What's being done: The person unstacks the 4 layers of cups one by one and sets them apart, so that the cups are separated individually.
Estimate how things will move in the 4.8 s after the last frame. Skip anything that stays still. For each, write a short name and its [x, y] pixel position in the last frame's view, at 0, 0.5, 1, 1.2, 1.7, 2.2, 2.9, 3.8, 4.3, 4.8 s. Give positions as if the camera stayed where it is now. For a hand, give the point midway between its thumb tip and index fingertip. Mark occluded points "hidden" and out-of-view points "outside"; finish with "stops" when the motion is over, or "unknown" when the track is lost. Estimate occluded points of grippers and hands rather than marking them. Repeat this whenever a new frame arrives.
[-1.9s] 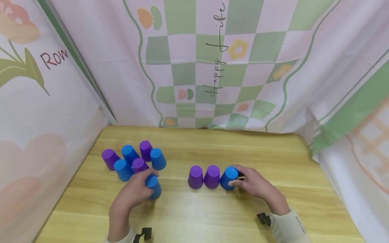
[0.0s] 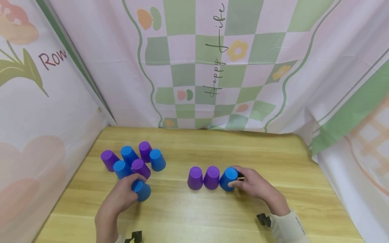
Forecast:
left hand: [148, 190] [151, 186] [151, 183] [151, 179] [162, 171] [185, 168] [205, 168] [208, 172] [208, 173] [205, 172]

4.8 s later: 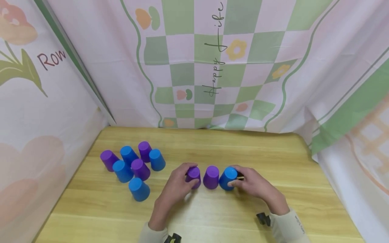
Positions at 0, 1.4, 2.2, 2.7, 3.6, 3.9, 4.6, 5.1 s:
purple plastic cup: [193, 178] [180, 173] [169, 174] [164, 174] [162, 174] stops
left hand: [205, 172] [191, 168] [180, 168] [175, 169] [172, 169] [172, 169] [170, 166] [170, 161]

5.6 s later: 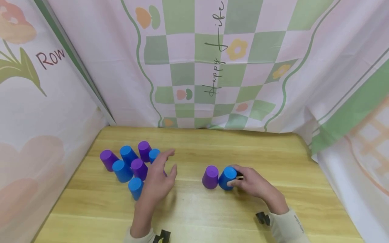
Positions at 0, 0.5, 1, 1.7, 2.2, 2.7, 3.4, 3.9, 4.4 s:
purple plastic cup: [210, 177] [210, 177] [210, 177] [211, 177] [211, 176] [210, 176] [195, 171] [182, 174] [176, 181]
left hand: [184, 158] [205, 167] [219, 171] [223, 172] [223, 172] [222, 171] [207, 167] [195, 171] [189, 178]

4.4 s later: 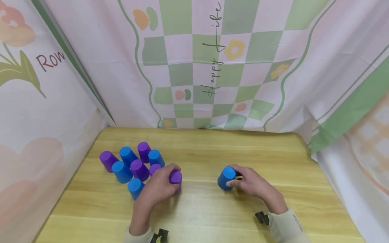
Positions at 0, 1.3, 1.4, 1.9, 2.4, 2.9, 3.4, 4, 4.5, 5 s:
purple plastic cup: [176, 181] [162, 189] [161, 190] [157, 194] stops
left hand: [188, 179] [172, 186] [171, 187] [164, 189] [164, 189] [164, 189] [164, 189] [164, 189] [165, 188] [180, 180]

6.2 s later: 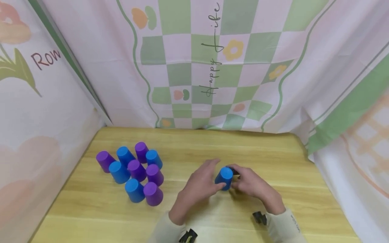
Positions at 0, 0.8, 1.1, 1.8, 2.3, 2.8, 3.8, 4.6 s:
blue plastic cup: [224, 179] [227, 177] [226, 177] [209, 167] [198, 162] [187, 159] [173, 162] [174, 161]
left hand: [231, 172] [238, 176] [238, 177] [219, 165] [208, 160] [197, 157] [179, 158] [180, 158]
right hand: [236, 177] [246, 169] [246, 169] [244, 170] [243, 170] [242, 170] stops

